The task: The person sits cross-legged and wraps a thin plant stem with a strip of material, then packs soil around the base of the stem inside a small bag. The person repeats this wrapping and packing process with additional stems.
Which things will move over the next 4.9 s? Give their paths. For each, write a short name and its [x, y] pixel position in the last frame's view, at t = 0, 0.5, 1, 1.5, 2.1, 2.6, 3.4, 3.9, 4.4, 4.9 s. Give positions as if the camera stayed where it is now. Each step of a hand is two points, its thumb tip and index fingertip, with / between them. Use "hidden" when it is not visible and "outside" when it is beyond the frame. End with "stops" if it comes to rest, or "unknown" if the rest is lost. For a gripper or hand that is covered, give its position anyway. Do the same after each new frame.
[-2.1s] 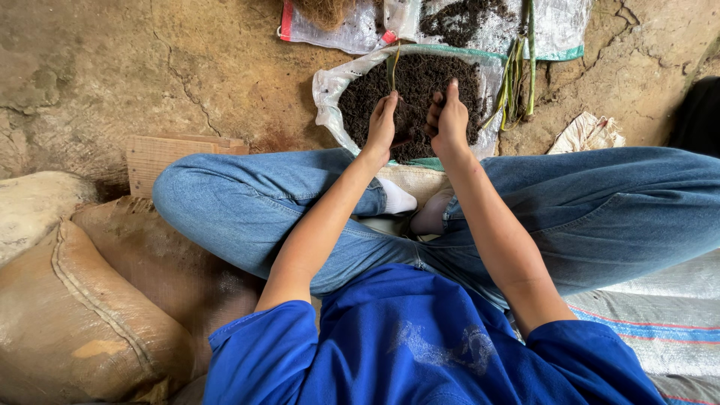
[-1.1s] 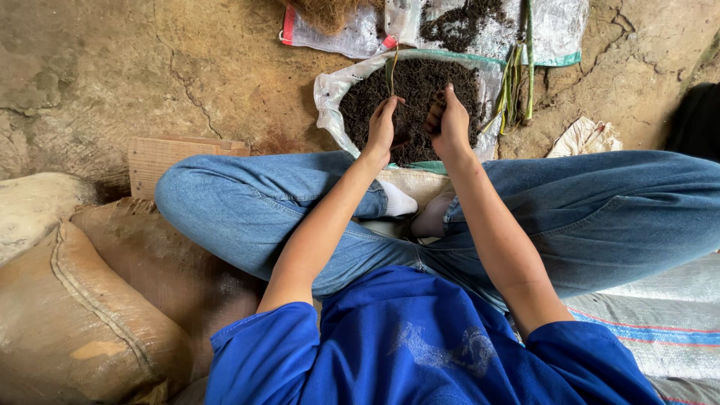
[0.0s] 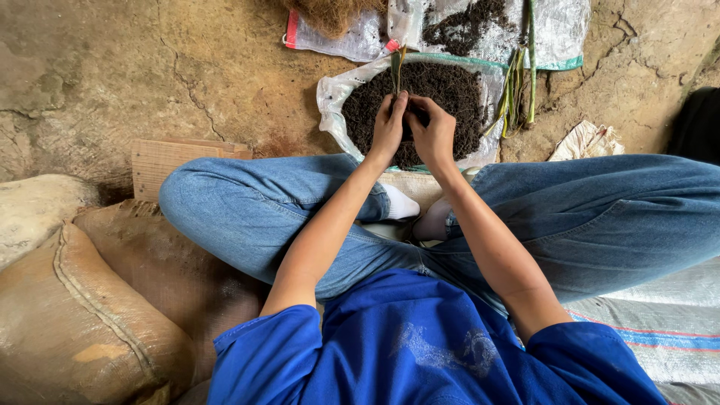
seedling with soil root ball: [402, 104] [396, 103] [401, 109] [402, 108] [391, 109] stops
left hand: [403, 94]/[410, 102] [393, 97]/[402, 98] [397, 92]/[404, 95] [397, 94]/[407, 98] [400, 104]/[402, 109] [400, 102]/[394, 101] [400, 104]/[400, 106] [400, 100]/[398, 100] [401, 97]/[402, 100] [395, 99]/[397, 103]
right hand: [411, 113]/[411, 94] [395, 120]/[422, 81] [414, 109]/[413, 99] [417, 108]/[415, 102] [411, 154]/[431, 136] [368, 261]/[355, 205] [371, 287]/[337, 248] [305, 287]/[286, 246] [349, 284]/[324, 234] [343, 298]/[322, 243]

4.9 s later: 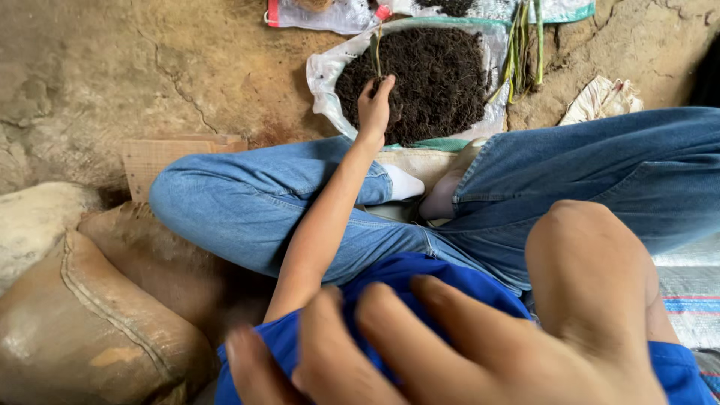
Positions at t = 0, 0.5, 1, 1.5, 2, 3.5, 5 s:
seedling with soil root ball: [382, 88] [399, 91] [392, 81] [400, 87] [424, 87] [389, 93] [407, 98]
left hand: [389, 73]/[392, 77] [392, 73]/[403, 82] [405, 79]/[404, 78] [411, 91]/[409, 83] [427, 98]/[424, 79] [390, 77]/[397, 82] [402, 85]/[416, 93]
right hand: [336, 304]/[304, 248] [443, 70]/[437, 56] [411, 102]/[409, 90] [438, 85]/[425, 74] [441, 83]/[422, 83] [394, 110]/[397, 88] [433, 97]/[432, 73]

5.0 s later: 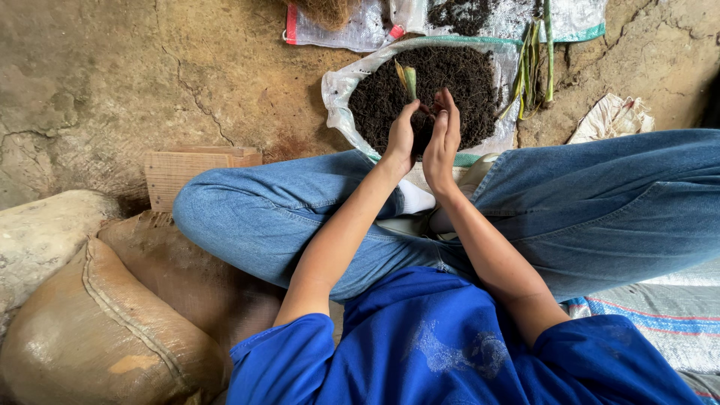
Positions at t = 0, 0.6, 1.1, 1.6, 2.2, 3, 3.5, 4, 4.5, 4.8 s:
seedling with soil root ball: [420, 115] [418, 114] [425, 103] [411, 108] [412, 104] [397, 106] [407, 103] [410, 109] [394, 117] [411, 117]
left hand: [415, 102]/[429, 110] [409, 100]/[421, 106] [415, 96]/[420, 88] [397, 92]/[414, 93] [404, 92]/[417, 102] [382, 83]/[396, 88] [392, 84]/[409, 82] [410, 87]/[415, 97] [389, 96]/[403, 97] [401, 94]/[416, 101]
right hand: [445, 115]/[445, 91] [447, 110]/[437, 97] [430, 113]/[431, 103] [426, 117]/[433, 96] [414, 124]/[415, 111] [394, 134]/[404, 101] [412, 96]/[407, 97] [458, 69]/[444, 87] [461, 79]/[442, 83] [468, 72]/[450, 94]

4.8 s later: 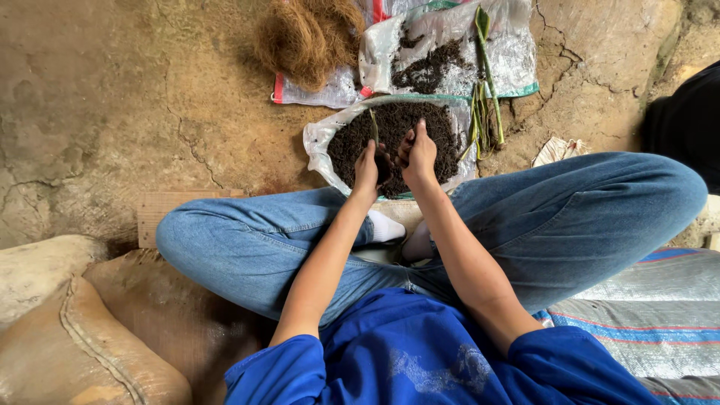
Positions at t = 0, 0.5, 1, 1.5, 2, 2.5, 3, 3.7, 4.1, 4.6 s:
seedling with soil root ball: [380, 158] [377, 153] [376, 147] [370, 150] [374, 149] [378, 145] stops
left hand: [371, 138]/[384, 144] [365, 136]/[381, 140] [360, 131]/[382, 136] [352, 135]/[369, 132] [359, 134]/[374, 135] [365, 129]/[379, 131] [373, 133]/[375, 139] [370, 132]/[377, 134] [380, 135]/[381, 136] [360, 127]/[376, 130]
right hand: [424, 117]/[411, 136] [423, 129]/[408, 133] [412, 128]/[402, 133] [403, 144]/[398, 130] [405, 142]/[408, 121] [386, 156]/[384, 138] [383, 157]/[382, 143] [388, 152]/[382, 140] [391, 151]/[395, 124] [396, 155]/[388, 128]

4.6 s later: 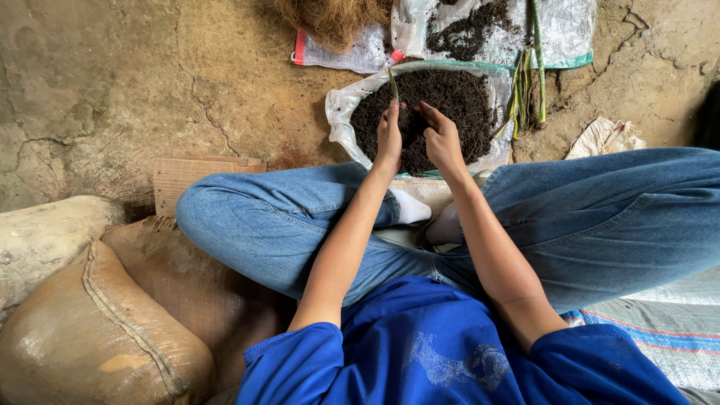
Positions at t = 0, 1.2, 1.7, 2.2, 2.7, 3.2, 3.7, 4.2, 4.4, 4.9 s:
seedling with soil root ball: [406, 117] [424, 118] [437, 119] [407, 114] [398, 116] [387, 122] stops
left hand: [391, 98]/[406, 101] [420, 110]/[425, 100] [404, 100]/[407, 92] [393, 96]/[407, 100] [386, 94]/[406, 105] [395, 104]/[396, 109] [399, 102]/[398, 111] [401, 108]/[390, 106] [402, 110]/[385, 107] [399, 104]/[392, 103]
right hand: [427, 131]/[421, 100] [421, 114]/[415, 108] [422, 116]/[425, 113] [404, 124]/[412, 105] [409, 122]/[408, 110] [398, 134]/[397, 120] [435, 118]/[440, 113] [401, 152]/[392, 135] [402, 149]/[394, 133] [409, 127]/[410, 118]

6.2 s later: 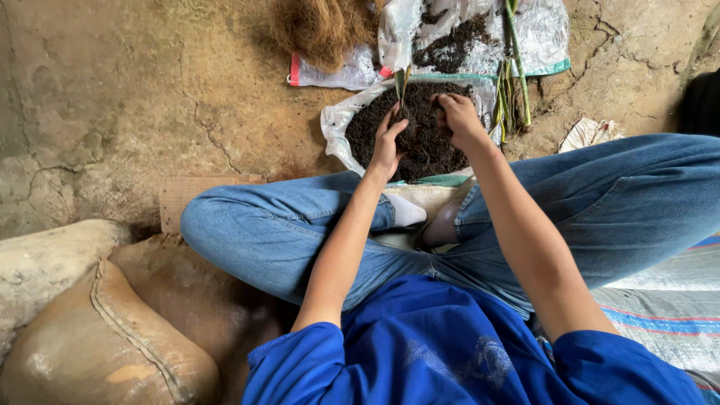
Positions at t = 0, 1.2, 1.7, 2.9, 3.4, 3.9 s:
seedling with soil root ball: [403, 119] [406, 126] [401, 125] [411, 125] [412, 130] [414, 136]
left hand: [405, 117]/[404, 98] [393, 105]/[396, 100] [391, 108]/[397, 104] [403, 114]/[413, 110] [397, 106]/[404, 103] [401, 107]/[409, 112]
right hand: [438, 86]/[426, 94] [447, 101]/[427, 99] [412, 122]/[406, 113] [416, 107]/[396, 118] [422, 102]/[400, 112] [410, 109]/[407, 115]

